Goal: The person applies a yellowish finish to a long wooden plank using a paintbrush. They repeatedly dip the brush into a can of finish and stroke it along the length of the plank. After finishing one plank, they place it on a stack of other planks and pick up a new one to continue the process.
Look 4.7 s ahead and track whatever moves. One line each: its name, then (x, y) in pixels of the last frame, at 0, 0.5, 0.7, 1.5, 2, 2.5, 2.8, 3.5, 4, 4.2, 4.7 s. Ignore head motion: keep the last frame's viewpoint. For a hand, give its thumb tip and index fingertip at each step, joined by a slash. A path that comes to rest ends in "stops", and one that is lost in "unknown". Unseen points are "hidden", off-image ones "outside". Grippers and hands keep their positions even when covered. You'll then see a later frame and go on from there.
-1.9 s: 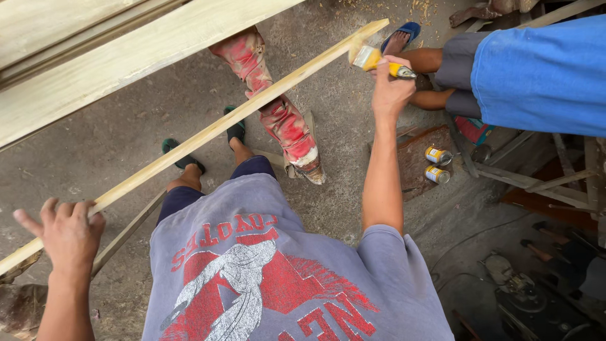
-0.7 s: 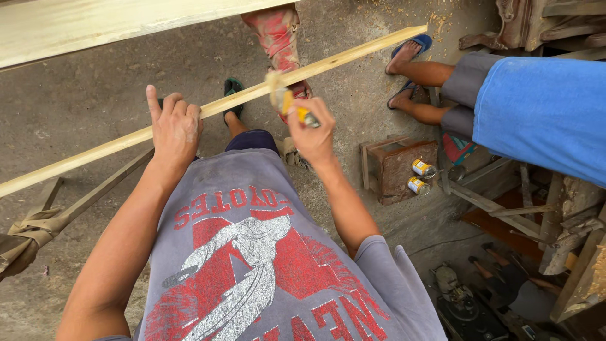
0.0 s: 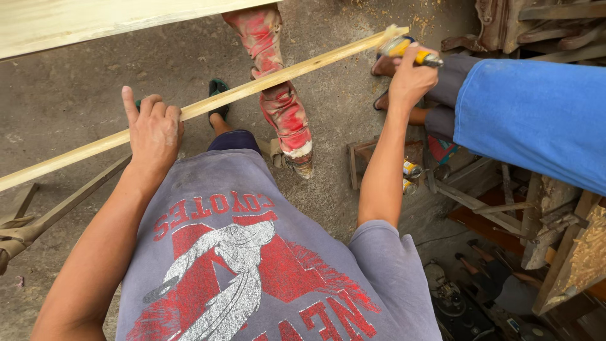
long yellowish wooden plank: (185, 113) (156, 112) (106, 126) (42, 140) (12, 144) (5, 143) (48, 130) (141, 96) (111, 92) (93, 99) outside
yellow-handled paintbrush: (405, 49) (252, 107) (266, 88) outside outside outside outside (347, 62) (220, 92) (132, 121) outside
left hand: (177, 123)/(173, 118) (159, 115)/(155, 114) (151, 128)/(133, 106) (48, 145)/(41, 134) (35, 146)/(30, 133) (27, 146)/(24, 131) (32, 145)/(27, 132) outside outside outside outside
right hand: (414, 42)/(410, 49) (254, 106)/(261, 103) (268, 87)/(271, 82) outside outside outside outside (358, 67)/(362, 64) (225, 98)/(233, 93) (139, 126)/(145, 118) outside

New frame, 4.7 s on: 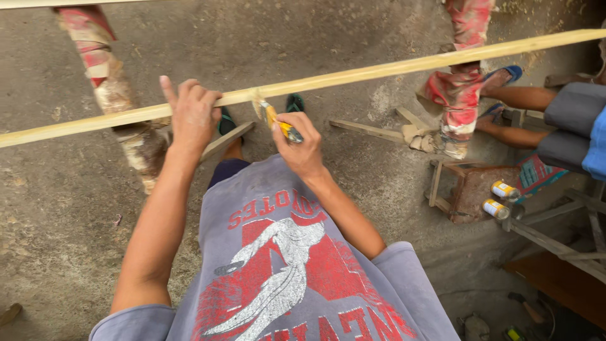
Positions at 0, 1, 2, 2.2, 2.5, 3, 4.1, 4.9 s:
long yellowish wooden plank: (241, 95) (236, 83) (260, 81) (254, 82) (255, 81) (268, 82) (245, 81) (232, 87)
yellow-handled paintbrush: (276, 121) (235, 107) (393, 102) (404, 90) (410, 83) (417, 85) (442, 63) (274, 122)
left hand: (216, 112)/(219, 101) (184, 97)/(181, 91) (160, 104)/(165, 98) (150, 109)/(155, 103) (137, 113)/(143, 108) (141, 121)/(144, 113) (150, 108)/(150, 103) (95, 113)/(83, 85)
right hand: (278, 126)/(281, 119) (243, 127)/(241, 111) (390, 114)/(399, 107) (397, 100)/(406, 95) (410, 91)/(415, 87) (425, 94)/(431, 91) (442, 69)/(446, 67) (271, 120)/(278, 115)

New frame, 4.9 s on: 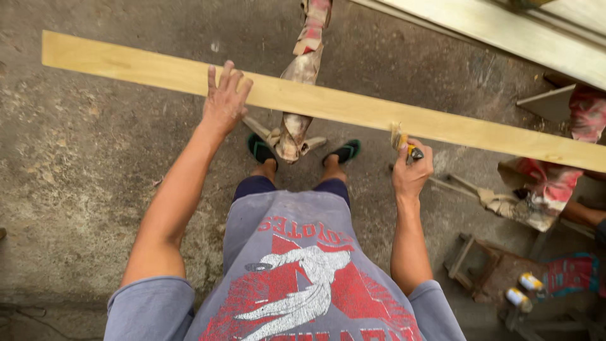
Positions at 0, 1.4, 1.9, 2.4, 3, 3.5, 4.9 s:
long yellowish wooden plank: (360, 110) (354, 89) (337, 82) (342, 86) (363, 93) (401, 85) (409, 104)
yellow-handled paintbrush: (404, 144) (378, 119) (401, 117) (423, 116) (496, 135) (437, 157) outside
left hand: (237, 102)/(244, 78) (237, 83)/(238, 79) (240, 81)/(241, 77) (237, 77)/(240, 74) (230, 77)/(233, 75) (239, 84)/(242, 84) (321, 166)/(321, 156)
right hand: (403, 142)/(409, 139) (379, 118)/(384, 118) (404, 119)/(406, 120) (427, 120)/(429, 119) (493, 137)/(499, 135) (443, 161)/(443, 159) outside

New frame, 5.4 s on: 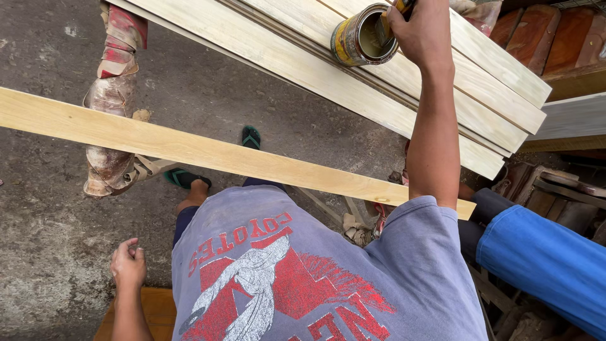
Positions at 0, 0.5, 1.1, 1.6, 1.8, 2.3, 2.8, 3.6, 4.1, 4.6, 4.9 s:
long yellowish wooden plank: (208, 152) (208, 152) (208, 152) (208, 152) (208, 152) (208, 152) (33, 32) outside outside outside outside
yellow-handled paintbrush: (398, 11) (416, 11) (418, 67) (199, 108) (111, 94) outside outside outside (59, 110) outside outside
left hand: (140, 248)/(135, 238) (149, 225)/(142, 217) (167, 238)/(166, 241) (83, 302)/(72, 299) (28, 272)/(25, 270) outside outside outside outside outside outside
right hand: (390, 11)/(402, 1) (424, 6)/(427, 4) (444, 85)/(434, 75) (221, 108)/(216, 101) (131, 96)/(130, 87) outside outside outside (59, 125)/(81, 124) outside outside

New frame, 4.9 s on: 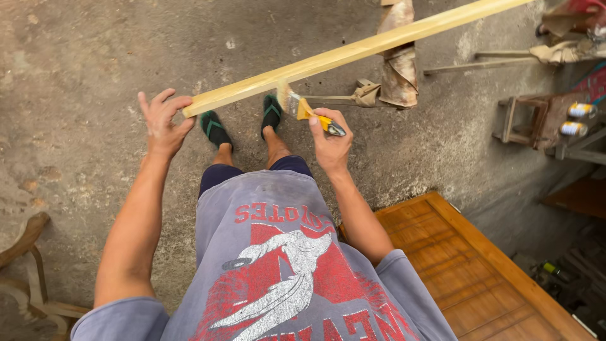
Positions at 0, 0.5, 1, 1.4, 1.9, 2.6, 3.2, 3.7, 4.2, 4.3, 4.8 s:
long yellowish wooden plank: (360, 49) (376, 38) (382, 34) (381, 30) (331, 50) (289, 61) (281, 62) (277, 54) (300, 52) (302, 52) (311, 53)
yellow-handled paintbrush: (308, 112) (196, 118) (195, 112) (226, 107) (307, 90) (259, 89) (290, 86) (337, 62) (275, 69) (339, 54) (440, 70)
left hand: (192, 117)/(188, 104) (191, 102)/(184, 92) (188, 102)/(181, 91) (184, 103)/(180, 92) (180, 105)/(177, 94) (176, 101)/(171, 93) (177, 98)/(170, 91) (175, 94)/(168, 88) (176, 98)/(169, 90) (180, 100)/(170, 92) (177, 101)/(173, 94)
right hand: (310, 119)/(314, 112) (206, 134)/(200, 121) (203, 130)/(197, 114) (230, 123)/(230, 110) (307, 102)/(313, 95) (265, 102)/(270, 94) (294, 94)/(300, 88) (334, 77)/(341, 72) (282, 82)/(286, 73) (344, 63)/(348, 58) (448, 71)/(452, 72)

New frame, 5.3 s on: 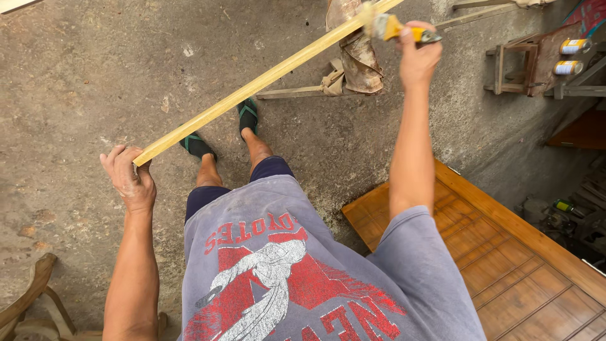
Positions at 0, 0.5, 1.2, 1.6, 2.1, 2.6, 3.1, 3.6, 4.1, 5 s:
long yellowish wooden plank: (270, 77) (286, 75) outside outside outside outside outside outside outside (336, 35)
yellow-handled paintbrush: (396, 28) (388, 63) (221, 161) (291, 126) (431, 185) (516, 134) (569, 61) outside outside outside
left hand: (148, 155)/(140, 154) (146, 162)/(148, 155) (141, 186)/(107, 177) (135, 212)/(104, 204) (304, 122)/(307, 121) (442, 159)/(447, 158) (474, 43)/(461, 51) (383, 31)/(377, 35) (358, 29)/(349, 32) (389, 75)/(384, 71)
right hand: (404, 29)/(408, 28) (393, 74)/(398, 69) (221, 172)/(224, 163) (292, 120)/(295, 113) (428, 185)/(431, 178) (503, 141)/(508, 137) (562, 69)/(558, 65) outside outside outside

